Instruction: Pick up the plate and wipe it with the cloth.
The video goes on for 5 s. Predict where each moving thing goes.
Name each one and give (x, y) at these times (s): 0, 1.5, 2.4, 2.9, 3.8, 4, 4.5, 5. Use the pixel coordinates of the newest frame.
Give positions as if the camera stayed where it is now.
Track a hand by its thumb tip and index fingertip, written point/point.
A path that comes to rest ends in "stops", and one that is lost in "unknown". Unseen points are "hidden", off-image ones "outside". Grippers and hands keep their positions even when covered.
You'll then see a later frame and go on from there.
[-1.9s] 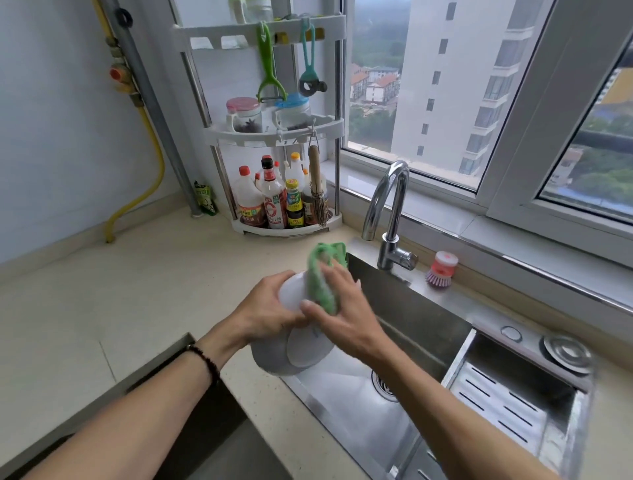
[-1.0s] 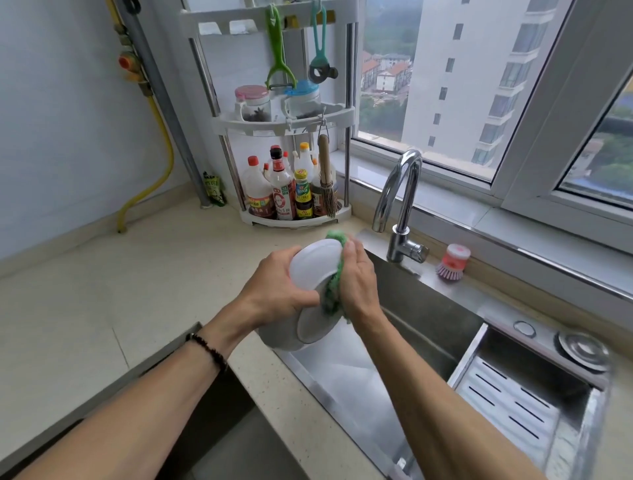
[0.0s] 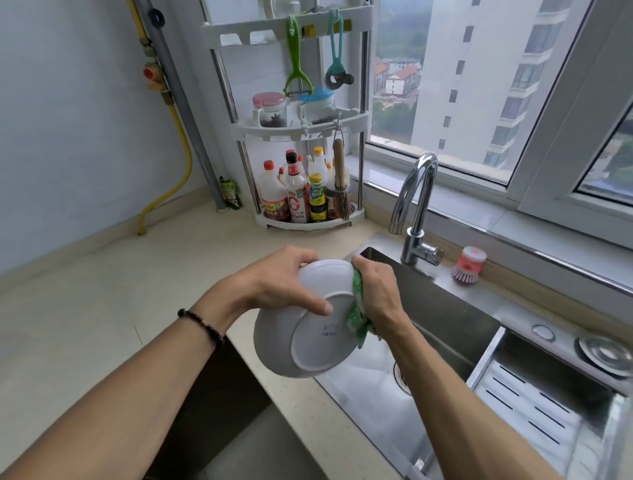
white plate with red flowers: (309, 319) (312, 314) (298, 305) (314, 314) (303, 297) (326, 283) (329, 322) (333, 298)
green and white cloth: (357, 307) (366, 293) (332, 251) (359, 291) (340, 244) (370, 291) (348, 266) (365, 280)
left hand: (334, 312)/(332, 277) (329, 303)/(324, 269) (328, 293)/(317, 263) (328, 310)/(326, 272) (333, 287)/(321, 257) (341, 290)/(330, 247) (352, 309)/(352, 279) (358, 297)/(353, 262)
right hand: (353, 252)/(351, 287) (350, 243)/(347, 266) (318, 252)/(320, 224) (348, 247)/(348, 271) (325, 241)/(321, 220) (370, 243)/(351, 259) (337, 249)/(332, 252) (373, 233)/(351, 231)

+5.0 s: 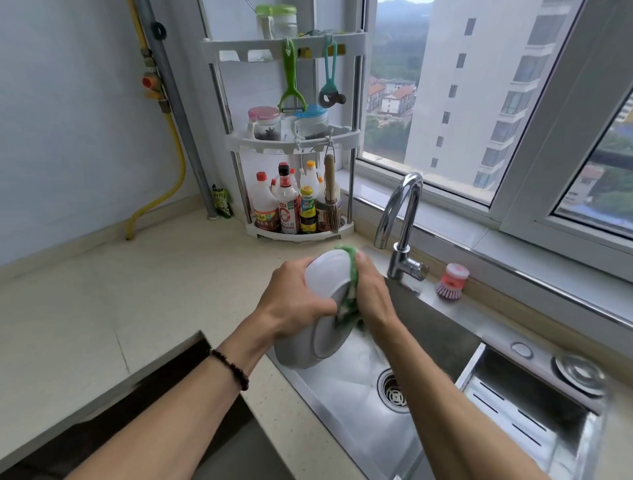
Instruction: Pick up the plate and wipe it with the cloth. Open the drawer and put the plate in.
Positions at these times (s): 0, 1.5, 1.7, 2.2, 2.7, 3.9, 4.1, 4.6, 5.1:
white plate with red flowers: (315, 309) (312, 301) (311, 299) (301, 266) (299, 251) (115, 410) outside outside outside
green and white cloth: (348, 292) (342, 274) (343, 274) (325, 283) (332, 281) (187, 336) (58, 383) outside outside
left hand: (339, 308)/(336, 274) (332, 282)/(313, 256) (324, 278)/(308, 255) (311, 260)/(287, 249) (309, 254)/(284, 243) (168, 371)/(158, 333) (44, 462)/(37, 411) outside outside
right hand: (357, 247)/(336, 244) (331, 286)/(333, 251) (331, 279)/(339, 246) (318, 273)/(319, 253) (317, 276)/(330, 259) (173, 295)/(164, 288) (24, 385)/(29, 362) outside outside

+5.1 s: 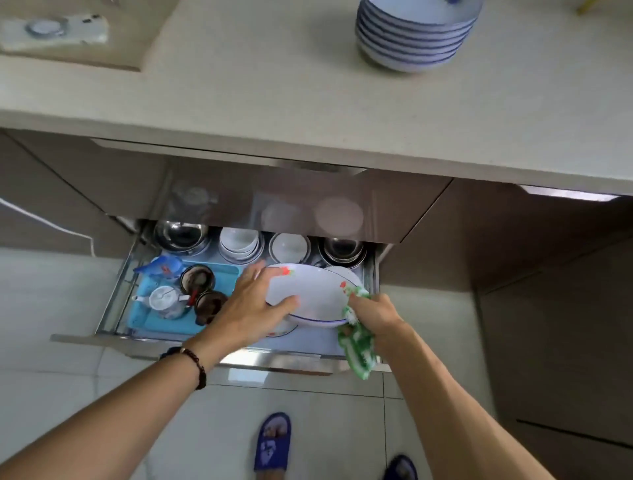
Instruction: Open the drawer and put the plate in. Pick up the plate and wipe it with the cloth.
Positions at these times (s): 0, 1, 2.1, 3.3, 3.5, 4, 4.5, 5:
white plate with red flowers: (312, 294) (271, 307) (273, 305) (343, 304) (343, 304) hidden hidden hidden
green and white cloth: (357, 336) (300, 339) (296, 342) (424, 233) (515, 163) (523, 66) (479, 75) (491, 49)
white plate with blue flowers: (422, 6) (422, 6) (422, 6) (422, 6) (422, 6) (422, 6) outside outside
left hand: (304, 301)/(289, 274) (256, 320)/(251, 307) (265, 321)/(258, 317) (416, 207)/(406, 217) (501, 127)/(504, 136) outside (378, 5)/(375, 1) outside
right hand: (349, 308)/(348, 313) (296, 322)/(299, 320) (297, 328)/(299, 325) (434, 244)/(447, 248) (509, 154)/(520, 161) (552, 15)/(518, 1) (457, 17)/(471, 38) (496, 4)/(489, 15)

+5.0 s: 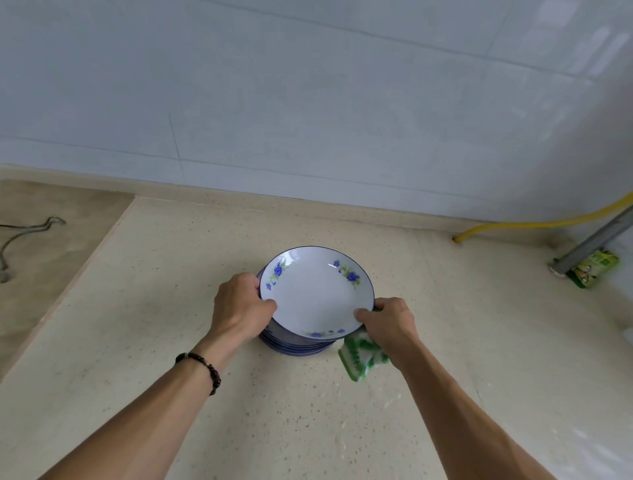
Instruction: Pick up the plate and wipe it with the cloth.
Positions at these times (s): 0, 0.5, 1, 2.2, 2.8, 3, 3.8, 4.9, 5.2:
green and white cloth: (362, 354) (504, 404) outside outside outside outside outside outside outside
white plate with blue flowers: (316, 292) (472, 318) outside outside outside outside outside outside outside
left hand: (267, 306)/(265, 301) (424, 307)/(406, 297) outside outside outside outside outside outside outside
right hand: (361, 313)/(359, 317) (526, 362)/(520, 363) outside outside outside outside outside outside outside

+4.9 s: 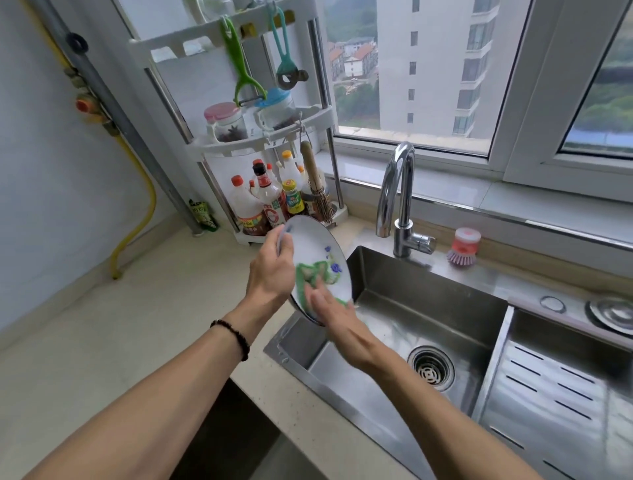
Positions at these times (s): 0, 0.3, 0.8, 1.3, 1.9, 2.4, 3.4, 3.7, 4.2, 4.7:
green and white cloth: (315, 282) (311, 263) (330, 250) (301, 303) (303, 297) (312, 275) (299, 284) (325, 292) (297, 292) (297, 292)
white plate with blue flowers: (315, 269) (331, 281) (322, 290) (310, 275) (306, 271) (318, 256) (298, 263) (300, 275) (304, 266) (293, 268)
left hand: (288, 229)/(290, 224) (290, 236)/(309, 245) (284, 239)/(304, 251) (273, 232)/(285, 231) (267, 225)/(282, 229) (301, 262)/(284, 243) (252, 243)/(260, 234) (260, 237)/(272, 236) (257, 243)/(260, 228) (243, 246)/(239, 227)
right hand: (314, 289)/(309, 268) (302, 269)/(312, 245) (304, 261)/(312, 235) (315, 312)/(298, 292) (286, 348)/(293, 290) (313, 303)/(298, 275) (292, 349)/(292, 278) (336, 323)/(315, 288) (297, 338)/(282, 287) (302, 306)/(288, 303)

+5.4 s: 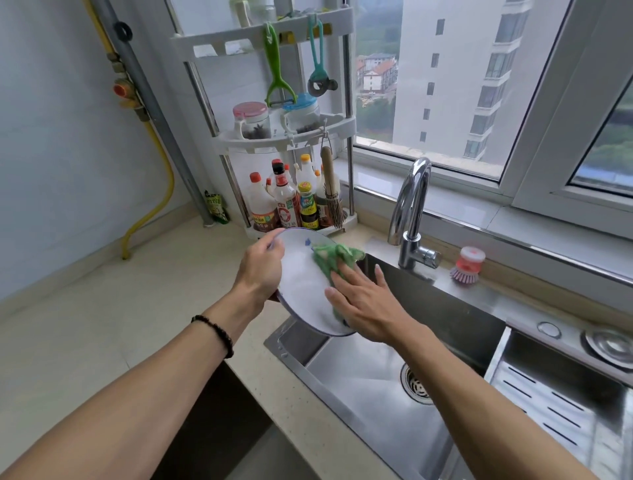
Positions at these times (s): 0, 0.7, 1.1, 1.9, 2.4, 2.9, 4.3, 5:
green and white cloth: (336, 262) (338, 298) (341, 293) (333, 273) (318, 268) (320, 263) (324, 251) (366, 291)
white plate with blue flowers: (316, 282) (323, 280) (319, 289) (317, 323) (300, 313) (302, 307) (299, 294) (316, 294)
left hand: (277, 236)/(291, 228) (282, 240)/(294, 230) (320, 318)/(316, 305) (336, 314)/(334, 283) (323, 310)/(323, 279) (326, 310)/(326, 275) (326, 289)/(317, 257) (326, 297)/(320, 261)
right hand: (329, 285)/(329, 265) (337, 338)/(329, 308) (347, 312)/(338, 302) (340, 246)/(325, 240) (325, 249)/(317, 237) (321, 246)/(308, 236) (326, 235)/(321, 230) (364, 241)/(351, 258)

